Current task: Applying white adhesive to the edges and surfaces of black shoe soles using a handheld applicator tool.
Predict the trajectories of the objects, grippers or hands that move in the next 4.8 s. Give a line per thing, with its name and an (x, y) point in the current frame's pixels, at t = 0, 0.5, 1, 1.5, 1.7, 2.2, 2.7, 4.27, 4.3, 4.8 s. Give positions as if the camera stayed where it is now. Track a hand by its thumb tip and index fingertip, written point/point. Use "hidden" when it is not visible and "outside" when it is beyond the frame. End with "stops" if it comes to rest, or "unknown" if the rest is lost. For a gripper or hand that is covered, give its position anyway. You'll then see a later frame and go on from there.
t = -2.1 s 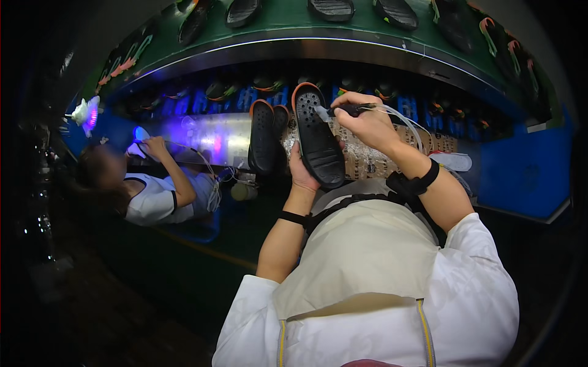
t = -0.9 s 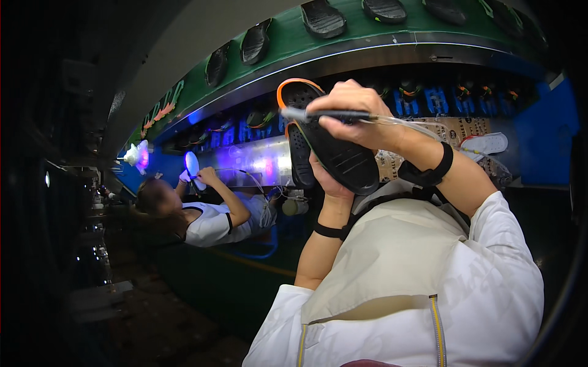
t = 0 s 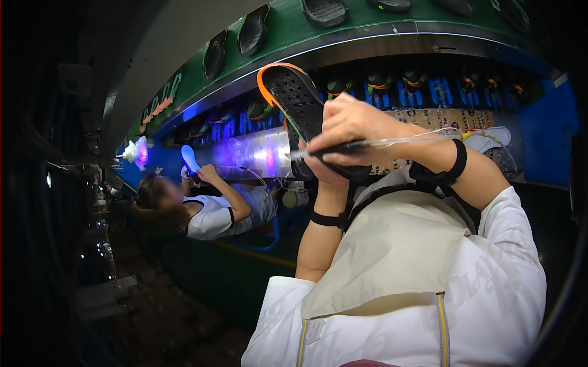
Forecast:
glue applicator brush with tube: (333, 149) (350, 171) (356, 162) (362, 146) (372, 156) (371, 142) (367, 148) (370, 117) (372, 116) (378, 115)
black sole with orange-green trim: (308, 117) (293, 126) (268, 113) (310, 95) (329, 96) (329, 103) (324, 114) (309, 122) (307, 122) (299, 136)
left hand: (300, 138)/(324, 111) (275, 135)/(301, 105) (251, 129)/(290, 93) (276, 94)/(323, 80) (293, 88)/(328, 81) (301, 96)/(328, 91) (302, 116)/(337, 102) (300, 139)/(311, 114) (300, 140)/(310, 115) (283, 149)/(303, 126)
right hand: (332, 161)/(312, 155) (346, 178)/(326, 180) (355, 173)/(336, 167) (364, 156)/(346, 151) (369, 166)/(349, 161) (372, 152)/(353, 145) (365, 161)/(354, 153) (362, 116)/(355, 113) (362, 118)/(356, 115) (372, 119)/(368, 113)

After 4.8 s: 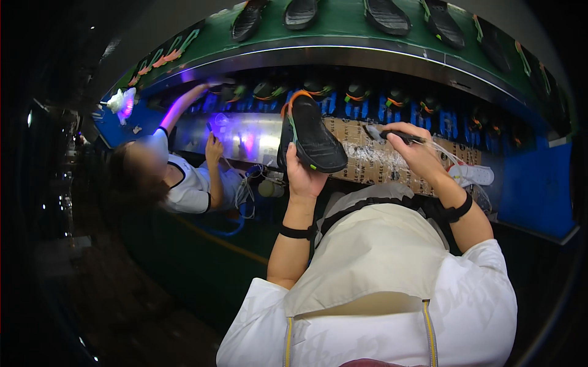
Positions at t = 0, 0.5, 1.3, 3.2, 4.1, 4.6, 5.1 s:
glue applicator brush with tube: (395, 135) (397, 145) (398, 130) (340, 102) (330, 102) (340, 108) (332, 133)
black sole with orange-green trim: (313, 133) (211, 47) hidden (213, 32) stops
black sole with orange-green trim: hidden hidden hidden (316, 124) (334, 132) (318, 122) (270, 102)
left hand: (288, 141)/(313, 124) (187, 73)/(216, 43) (222, 49)/(211, 46) (275, 116)/(312, 98) (291, 118)/(325, 102) (277, 112)/(311, 97) (237, 104)/(293, 83)
right hand: (389, 137)/(385, 130) (394, 148)/(390, 142) (391, 130)/(389, 124) (336, 103)/(328, 98) (327, 110)/(319, 97) (333, 122)/(324, 110) (328, 150)/(315, 134)

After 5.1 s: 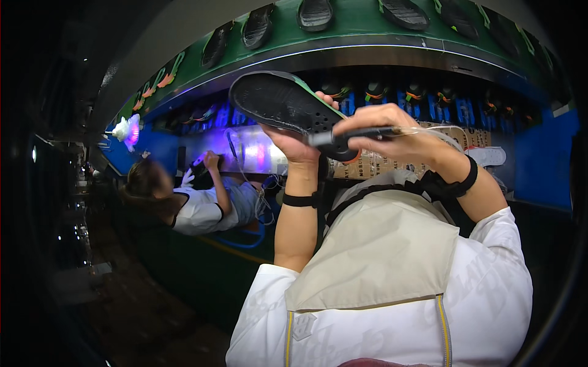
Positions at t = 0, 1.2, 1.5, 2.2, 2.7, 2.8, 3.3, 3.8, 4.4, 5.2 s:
glue applicator brush with tube: (356, 135) (381, 139) (390, 133) (375, 106) (357, 146) (367, 161) (335, 116) (338, 107) (347, 145) (366, 142)
black sole with orange-green trim: (289, 110) (360, 84) (320, 95) (351, 130) (336, 115) (333, 115) (333, 124) (329, 118) (302, 104) (313, 82)
left hand: (256, 116)/(309, 88) (336, 48)/(361, 73) (281, 84)/(316, 73) (333, 136)/(361, 126) (319, 124)/(344, 111) (319, 125)/(347, 113) (315, 128)/(338, 109) (304, 129)/(328, 109) (285, 120)/(312, 100) (277, 98)/(333, 83)
right hand: (354, 153)/(340, 138) (376, 152)/(358, 143) (389, 143)/(377, 132) (369, 107)/(367, 105) (354, 149)/(351, 140) (362, 162)/(357, 154) (329, 119)/(320, 103) (334, 121)/(324, 109) (345, 150)/(332, 143) (367, 160)/(350, 147)

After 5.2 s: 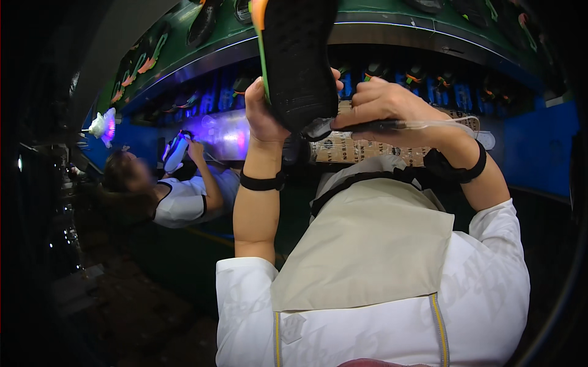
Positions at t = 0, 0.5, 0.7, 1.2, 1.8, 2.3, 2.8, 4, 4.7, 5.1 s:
glue applicator brush with tube: (358, 126) (362, 127) (367, 138) (346, 145) (354, 85) (344, 125) (361, 83) (366, 101) (369, 109) (368, 108)
black sole with orange-green trim: (297, 57) (334, 73) (334, 76) (308, 65) (320, 81) (314, 96) (309, 96) (294, 109) (274, 124) (294, 120)
left hand: (255, 77)/(320, 58) (300, 63)/(329, 63) (301, 63)/(327, 63) (266, 68)/(320, 62) (282, 87)/(320, 74) (286, 101)/(316, 89) (292, 113)/(308, 92) (269, 124)/(295, 107) (254, 139)/(283, 120) (284, 142)/(290, 119)
right hand: (360, 145)/(340, 131) (366, 150)/(343, 140) (363, 145)/(342, 134) (343, 157)/(325, 145) (348, 95)/(339, 86) (342, 134)/(323, 124) (350, 88)/(344, 81) (362, 104)/(356, 96) (366, 112)/(360, 104) (365, 112)/(359, 103)

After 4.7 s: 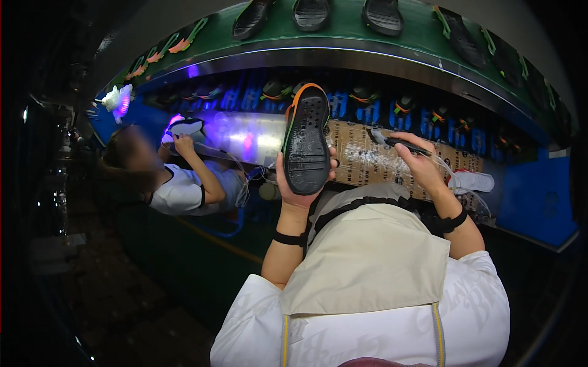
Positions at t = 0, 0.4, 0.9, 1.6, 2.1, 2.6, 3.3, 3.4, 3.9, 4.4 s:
glue applicator brush with tube: (401, 144) (400, 142) (399, 138) (395, 137) (396, 139) (398, 132) (375, 111) (378, 113) (404, 134) (402, 140)
black sole with orange-green trim: (307, 139) (328, 139) (330, 138) (324, 132) (315, 132) (314, 134) (315, 139) (305, 140) (281, 139) (296, 146)
left hand: (284, 151)/(317, 137) (317, 161)/(322, 137) (321, 162)/(318, 134) (325, 176)/(307, 130) (311, 196)/(294, 135) (303, 180)/(300, 134) (277, 157)/(312, 137) (269, 155)/(314, 139) (265, 158)/(292, 133) (267, 154)/(308, 141)
right hand: (397, 146)/(392, 136) (397, 146)/(391, 136) (395, 142)/(389, 132) (391, 140)/(386, 130) (391, 143)/(385, 133) (391, 134)/(384, 122) (369, 115)/(367, 98) (375, 117)/(371, 101) (399, 136)/(395, 126) (397, 142)/(394, 132)

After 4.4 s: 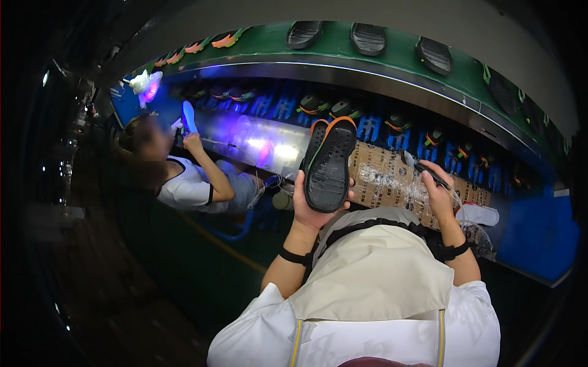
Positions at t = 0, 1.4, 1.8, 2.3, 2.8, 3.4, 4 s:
glue applicator brush with tube: (427, 172) (412, 166) (410, 164) (422, 157) (400, 143) (385, 128) (399, 123)
black sole with orange-green trim: (331, 165) hidden (264, 33) stops
black sole with orange-green trim: hidden hidden (233, 58) (258, 95) (340, 148) (372, 155) (377, 157)
left hand: (299, 168)/(341, 161) (238, 41)/(228, 37) (230, 49)/(212, 49) (260, 94)/(266, 89) (299, 136)/(341, 124) (341, 134)/(370, 125) (347, 136)/(376, 128)
right hand: (423, 173)/(420, 163) (408, 170)/(409, 162) (405, 167)/(404, 160) (422, 157)/(418, 153) (398, 146)/(392, 138) (378, 129)/(373, 122) (391, 127)/(386, 111)

